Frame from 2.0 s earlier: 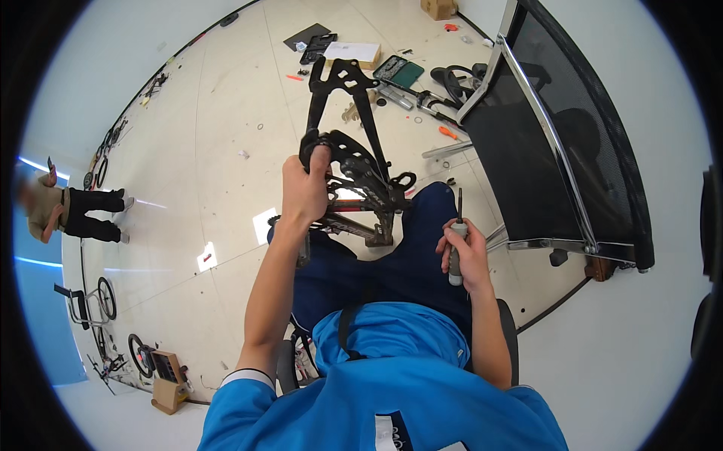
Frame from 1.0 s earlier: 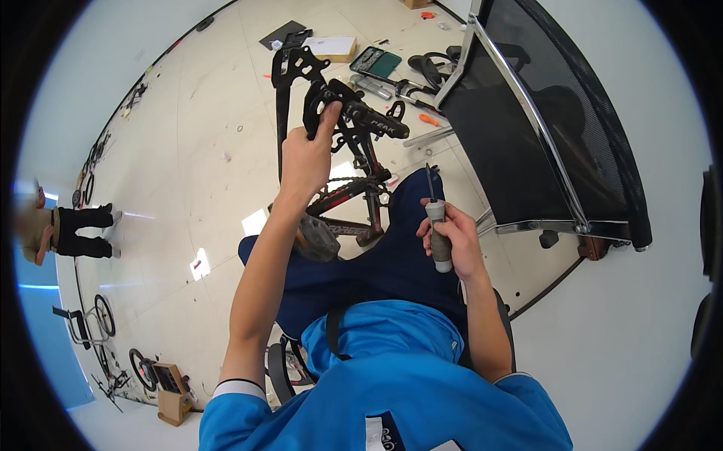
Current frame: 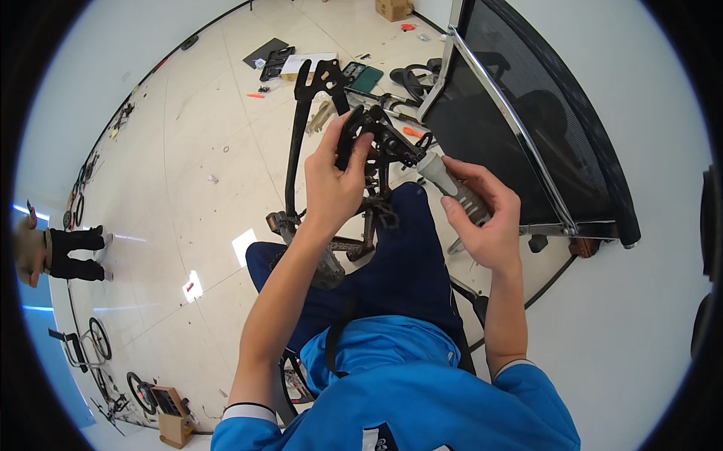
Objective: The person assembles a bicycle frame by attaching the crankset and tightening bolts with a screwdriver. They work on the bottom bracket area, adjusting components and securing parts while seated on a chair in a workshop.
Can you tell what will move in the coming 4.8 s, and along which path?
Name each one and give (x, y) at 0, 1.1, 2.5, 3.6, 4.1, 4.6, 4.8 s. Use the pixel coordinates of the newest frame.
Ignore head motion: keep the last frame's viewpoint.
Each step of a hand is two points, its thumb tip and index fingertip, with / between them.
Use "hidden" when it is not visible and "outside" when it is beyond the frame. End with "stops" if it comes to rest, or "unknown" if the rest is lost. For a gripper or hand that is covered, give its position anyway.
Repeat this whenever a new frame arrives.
left hand: (370, 137)/(361, 117) (375, 139)/(370, 122) (384, 143)/(378, 124) (380, 137)/(374, 118) (380, 137)/(373, 120) stops

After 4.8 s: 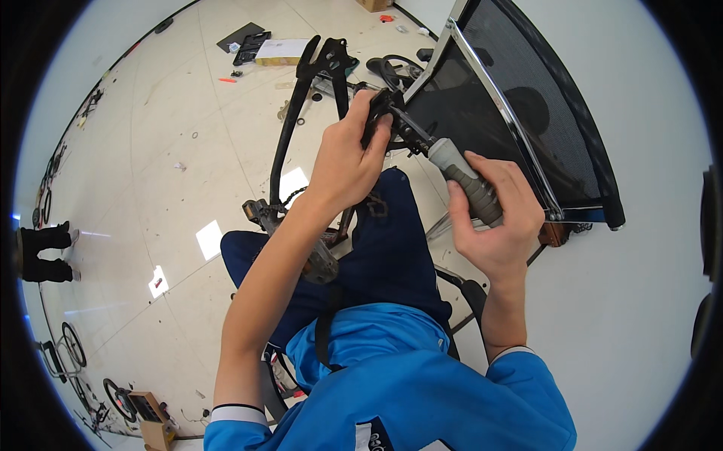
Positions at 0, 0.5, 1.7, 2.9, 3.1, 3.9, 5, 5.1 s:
grey-handled screwdriver: (448, 159) (446, 158) (430, 170) (446, 155) (442, 159) (439, 148) (434, 147) (432, 147)
left hand: (387, 120)/(383, 104) (386, 120)/(383, 102) (385, 124)/(381, 107) (382, 120)/(378, 104) (382, 118)/(378, 104) (377, 115)/(375, 104) stops
right hand: (461, 187)/(471, 159) (463, 187)/(473, 166) (435, 191)/(450, 178) (461, 179)/(471, 161) (455, 185)/(468, 164) (456, 173)/(462, 150) (449, 171)/(456, 143) (446, 174)/(455, 142)

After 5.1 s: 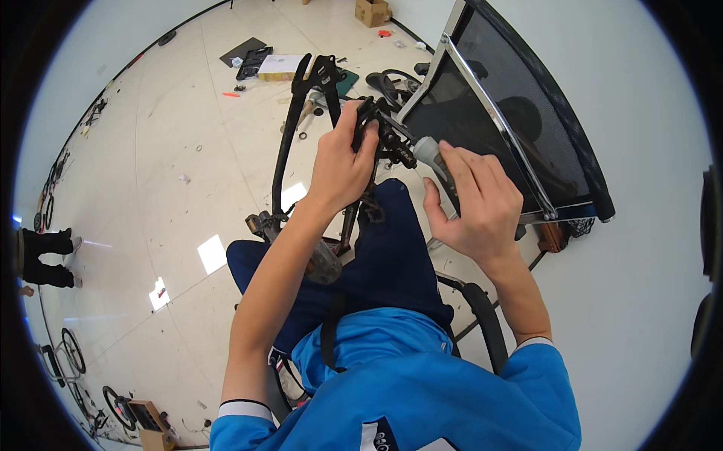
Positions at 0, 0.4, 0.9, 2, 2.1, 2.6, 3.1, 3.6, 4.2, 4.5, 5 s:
grey-handled screwdriver: (428, 152) (429, 156) (434, 152) (431, 150) (431, 149) (418, 128) (408, 130) (415, 133) (406, 138) (408, 130) (389, 147)
right hand: (442, 177)/(449, 147) (441, 178)/(448, 160) (436, 170)/(445, 147) (435, 155)/(435, 130) (432, 155)/(433, 130) (389, 126)/(396, 124) (392, 130)/(397, 115) (388, 130)/(396, 120) (390, 131)/(393, 114) (383, 126)/(393, 117) (404, 134)/(389, 115)

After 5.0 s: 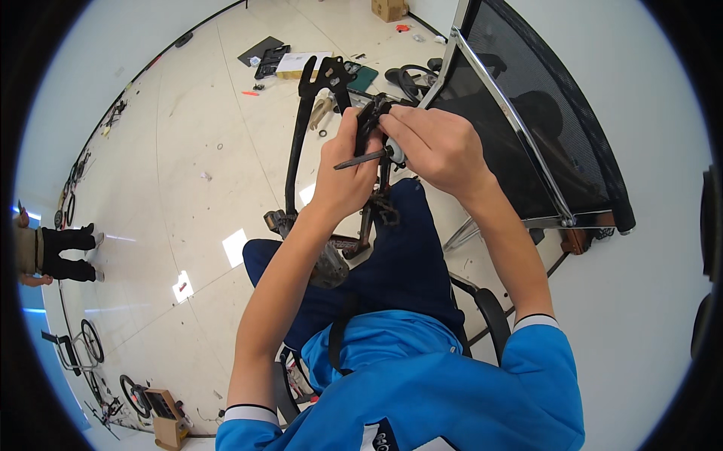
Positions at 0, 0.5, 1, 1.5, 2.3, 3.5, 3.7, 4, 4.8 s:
grey-handled screwdriver: (393, 151) (413, 139) (401, 142) (418, 138) (416, 136) (417, 128) (407, 144) (416, 141) (415, 143)
right hand: (410, 137)/(391, 118) (386, 128)/(396, 123) (393, 140)/(394, 119) (388, 134)/(400, 122) (390, 127)/(400, 118) (383, 127)/(393, 120) (387, 135)/(392, 117) stops

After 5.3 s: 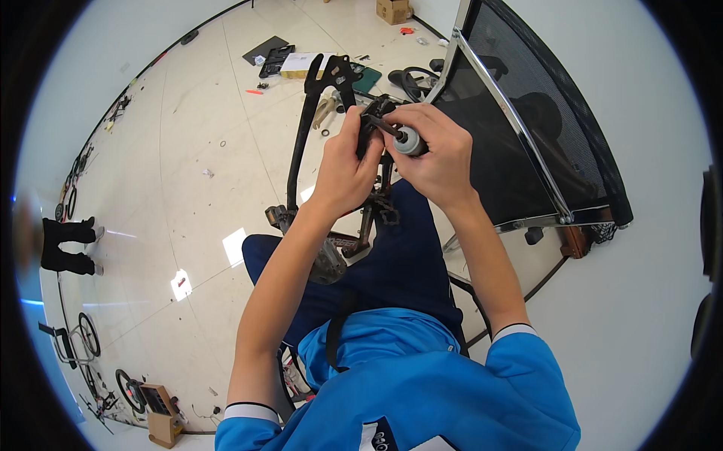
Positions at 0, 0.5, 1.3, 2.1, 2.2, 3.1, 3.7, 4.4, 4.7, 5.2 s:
grey-handled screwdriver: (408, 140) (419, 133) (415, 132) (416, 141) (414, 143) (419, 137) (420, 140) (423, 143) stops

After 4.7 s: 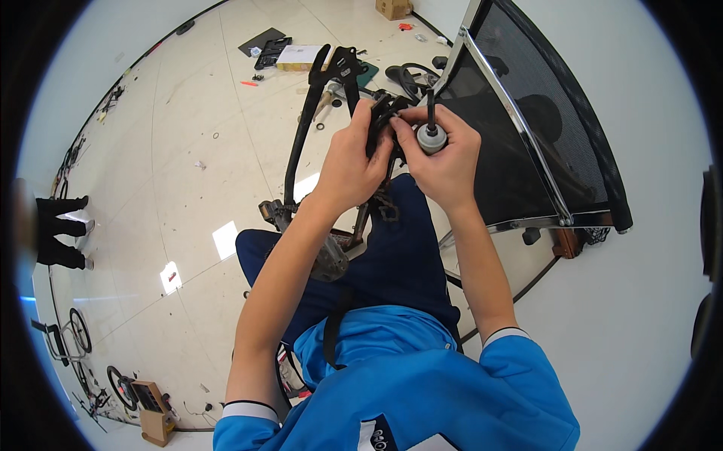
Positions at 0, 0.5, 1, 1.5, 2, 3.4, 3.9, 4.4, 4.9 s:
grey-handled screwdriver: (432, 136) (434, 138) (437, 136) (433, 149) (422, 193) (433, 185) (431, 183) (437, 182) (439, 180)
black rear derailleur: (386, 121) (387, 120) (386, 120) (387, 125) (386, 126) (378, 135) stops
left hand: (391, 132)/(381, 116) (391, 132)/(383, 118) (386, 127)/(377, 114) (384, 122)/(374, 110) (384, 120)/(375, 110) (353, 109)/(362, 99) (327, 95)/(360, 107) (342, 112)/(355, 104) (362, 130)/(364, 114)
right hand: (399, 124)/(408, 116) (404, 127)/(412, 116) (396, 128)/(410, 113) (390, 163)/(419, 125) (407, 160)/(399, 154) (422, 152)/(417, 156) (421, 151)/(413, 155) (424, 149)/(419, 154) (425, 149)/(424, 153)

